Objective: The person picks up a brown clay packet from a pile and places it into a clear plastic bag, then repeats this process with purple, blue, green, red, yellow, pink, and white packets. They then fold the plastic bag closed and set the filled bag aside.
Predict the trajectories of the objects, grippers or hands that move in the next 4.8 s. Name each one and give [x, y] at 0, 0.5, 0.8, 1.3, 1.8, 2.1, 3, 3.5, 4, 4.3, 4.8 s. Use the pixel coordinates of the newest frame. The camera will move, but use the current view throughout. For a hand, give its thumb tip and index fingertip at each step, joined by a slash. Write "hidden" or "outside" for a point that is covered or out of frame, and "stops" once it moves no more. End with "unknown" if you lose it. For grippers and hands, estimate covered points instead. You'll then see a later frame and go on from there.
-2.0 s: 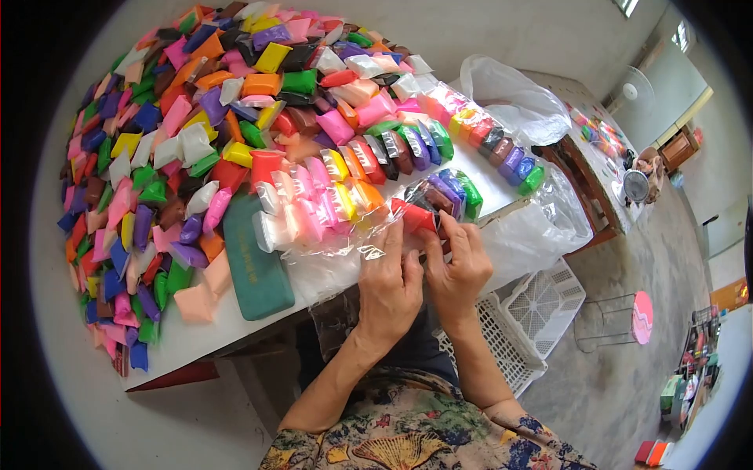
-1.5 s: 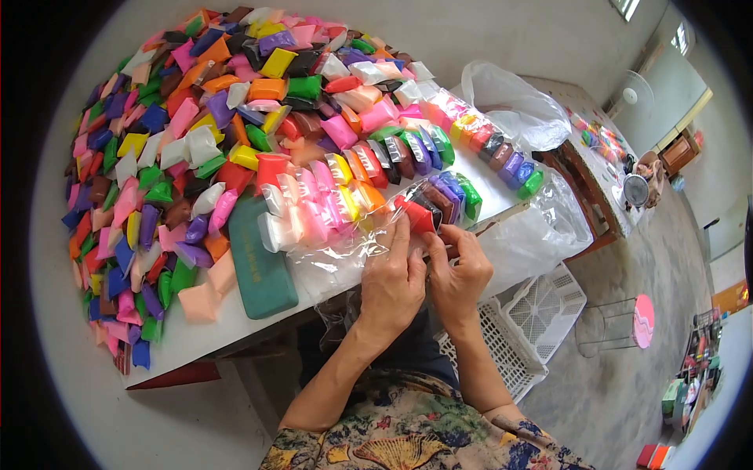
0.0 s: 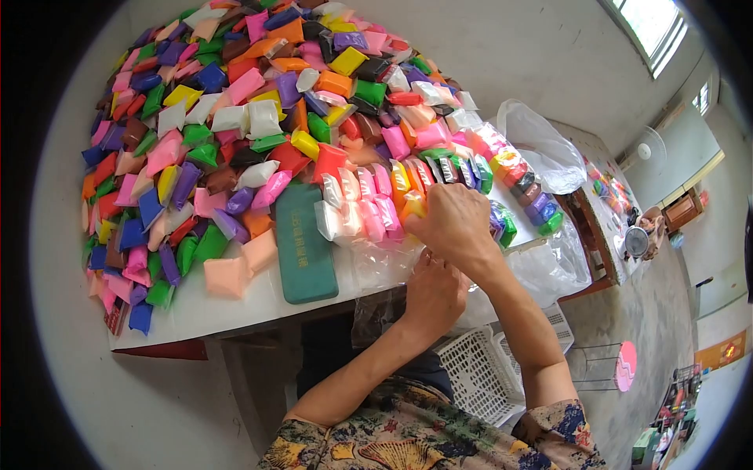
clear plastic bag: [394, 256] [407, 255] [417, 248] [427, 242] [429, 237] [431, 238] [431, 237] [436, 242] [392, 257] [385, 259] [382, 260]
yellow and orange clay packets: [413, 213] [502, 215] [480, 264] [464, 253] [447, 239] [444, 230] stops
left hand: [460, 275]/[461, 253] [459, 264]/[449, 233] [452, 263]/[452, 230] [440, 267]/[440, 229] [429, 257]/[429, 239] [424, 262]/[426, 232] [440, 259]/[426, 227] [442, 260]/[430, 228] [449, 274]/[441, 250] [456, 281]/[447, 257] [457, 280]/[445, 253]
right hand: [413, 218]/[434, 216] [503, 223]/[506, 211] [490, 269]/[487, 253] [461, 271]/[480, 251] [444, 258]/[467, 241] [442, 251]/[466, 232] [511, 246]/[523, 231] [525, 243]/[535, 231] [373, 216]/[406, 206] [375, 223]/[405, 219] [384, 225]/[407, 218]

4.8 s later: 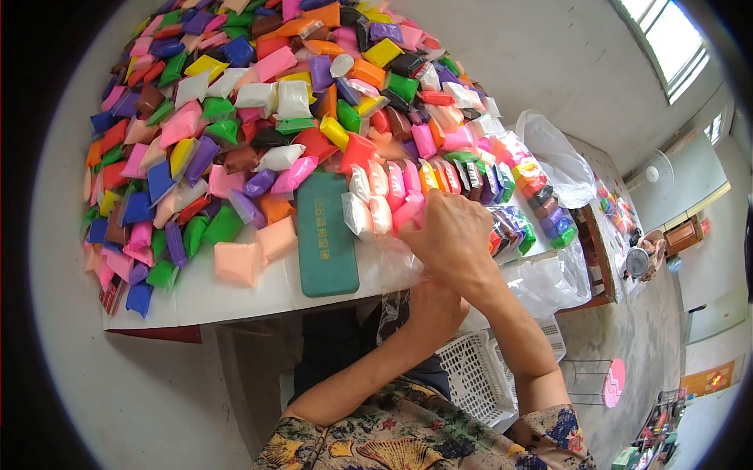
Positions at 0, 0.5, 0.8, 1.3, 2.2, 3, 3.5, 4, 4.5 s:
clear plastic bag: [402, 258] [437, 242] [449, 248] [459, 249] [460, 245] [475, 243] [473, 244] [473, 245] [488, 244]
two pink clay packets: [409, 211] [514, 239] [494, 281] [458, 258] [450, 241] [459, 240] stops
white and peach clay packets: [367, 215] [367, 215] [367, 215] [367, 215] [367, 215] [365, 215] [366, 209] [367, 216] [383, 212]
left hand: [475, 285]/[466, 258] [465, 263]/[461, 244] [452, 245]/[465, 247] [457, 272]/[431, 247] [443, 273]/[433, 242] [462, 295]/[446, 264] [463, 294]/[451, 260] [461, 296]/[448, 257] [456, 291]/[443, 255]
right hand: [412, 224]/[433, 220] [511, 252]/[521, 230] [494, 289]/[500, 267] [453, 277]/[475, 256] [449, 273]/[465, 259] [341, 227]/[399, 215] [361, 225]/[391, 223] [367, 234]/[391, 224] [383, 227]/[411, 207]

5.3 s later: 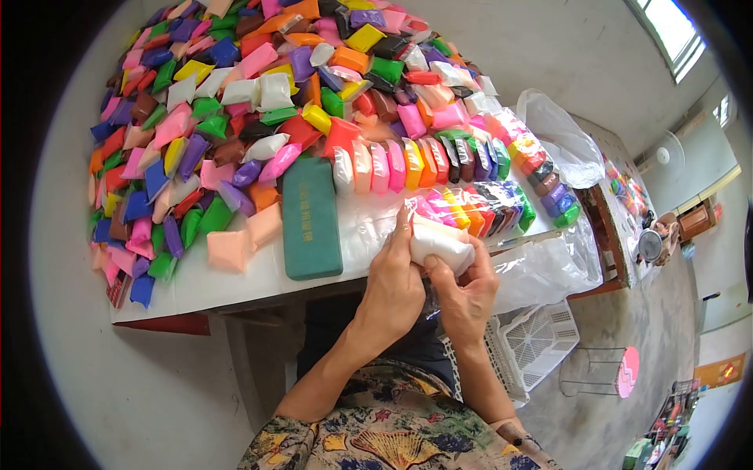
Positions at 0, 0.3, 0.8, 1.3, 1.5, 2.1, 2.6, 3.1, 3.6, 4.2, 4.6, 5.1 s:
clear plastic bag: [447, 221] [443, 225] [446, 228] [446, 226] [444, 226] [444, 226] [441, 229] [445, 236] [454, 233] [458, 229] [455, 229] [452, 227]
white and peach clay packets: [441, 246] [426, 243] [409, 248] [402, 237] [403, 242] [393, 226] [385, 216] stops
left hand: [407, 252]/[408, 203] [395, 279]/[378, 236] [389, 295]/[384, 302] [390, 300]/[390, 304] [389, 301]/[389, 305] [387, 304]/[388, 306] [381, 294]/[383, 301] [375, 307]/[363, 293] [403, 268]/[377, 216] [392, 252]/[380, 192] [385, 248]/[376, 191] [381, 239]/[371, 182]
right hand: [430, 255]/[446, 233] [412, 257]/[440, 236] [402, 265]/[429, 242] [390, 250]/[425, 233] [393, 263]/[426, 249] [390, 250]/[413, 243] [401, 258]/[424, 239] [524, 256]/[545, 242] [526, 229]/[540, 205] [523, 230]/[533, 207] [521, 222]/[524, 209] [519, 223]/[523, 211]

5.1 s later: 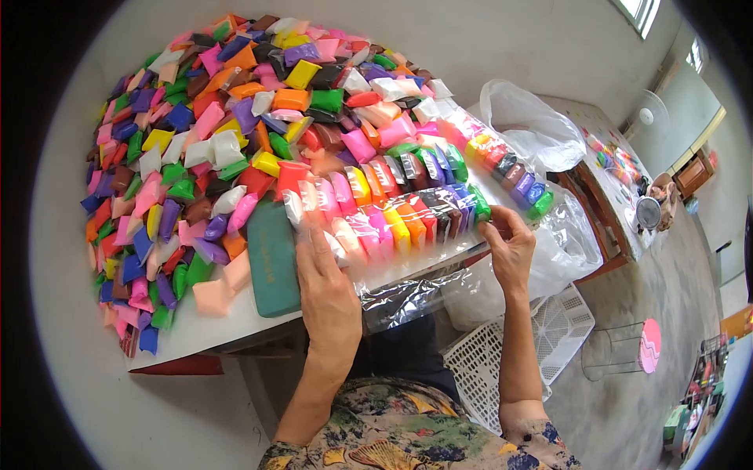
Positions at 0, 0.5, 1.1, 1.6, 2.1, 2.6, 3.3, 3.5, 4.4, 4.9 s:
red clay packet: [292, 177] [292, 177] [292, 177] [296, 182] [287, 185] [280, 180] stops
left hand: [338, 269]/[312, 219] [298, 303]/[274, 270] [266, 180]/[289, 149] [275, 174]/[304, 154] [275, 170]/[288, 160] [265, 174]/[286, 157] [270, 307]/[253, 260] [279, 317]/[251, 272] [339, 325]/[335, 321] [339, 327]/[337, 321]
right hand: [483, 225]/[487, 211] [484, 229]/[493, 209] [506, 235]/[510, 219] [497, 269]/[497, 258] [490, 280]/[489, 270] [494, 291]/[491, 282] [523, 284]/[523, 269] [535, 266]/[536, 248] [339, 272]/[345, 258] [322, 280]/[334, 284]

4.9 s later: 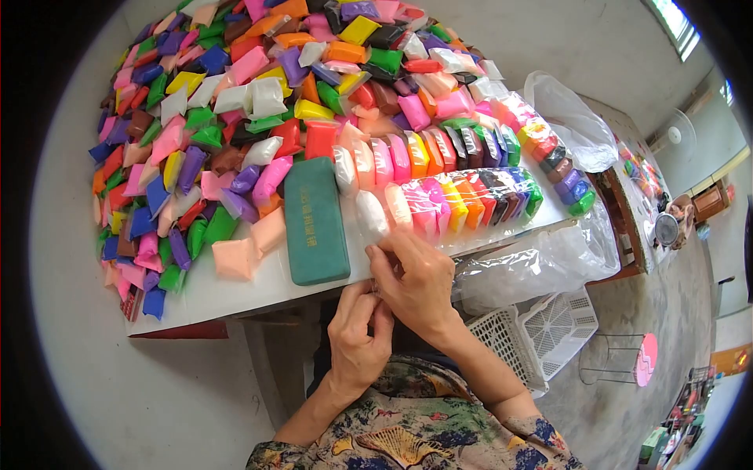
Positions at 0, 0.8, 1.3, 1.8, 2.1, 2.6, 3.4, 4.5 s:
left hand: [383, 302]/[382, 297] [404, 295]/[391, 281] [401, 288]/[394, 269] [414, 258]/[382, 201] [411, 246]/[388, 190] [390, 241]/[385, 201] [390, 232]/[378, 224] [381, 259]/[365, 216]
right hand: [372, 250]/[386, 256] [467, 275]/[485, 261] [477, 218]/[494, 184] [515, 206]/[539, 171] [505, 218]/[524, 176] [497, 218]/[522, 177] [494, 215]/[513, 185] [465, 225]/[487, 188]

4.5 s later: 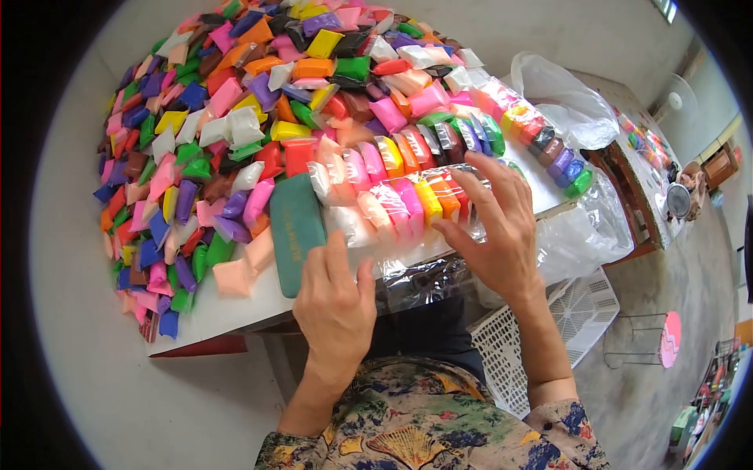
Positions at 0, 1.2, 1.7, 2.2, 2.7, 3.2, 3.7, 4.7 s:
clear plastic bag: [418, 229] [430, 226] [431, 227] [430, 225] stops
left hand: [362, 267]/[336, 228] [340, 265]/[332, 233] [344, 271]/[343, 239] stops
right hand: [440, 224]/[452, 184] [362, 252]/[375, 250] [385, 248]/[397, 242] [392, 246]/[409, 244] [397, 246]/[423, 242] [419, 242]/[444, 232] [441, 235]/[464, 226] [471, 220]/[485, 213]

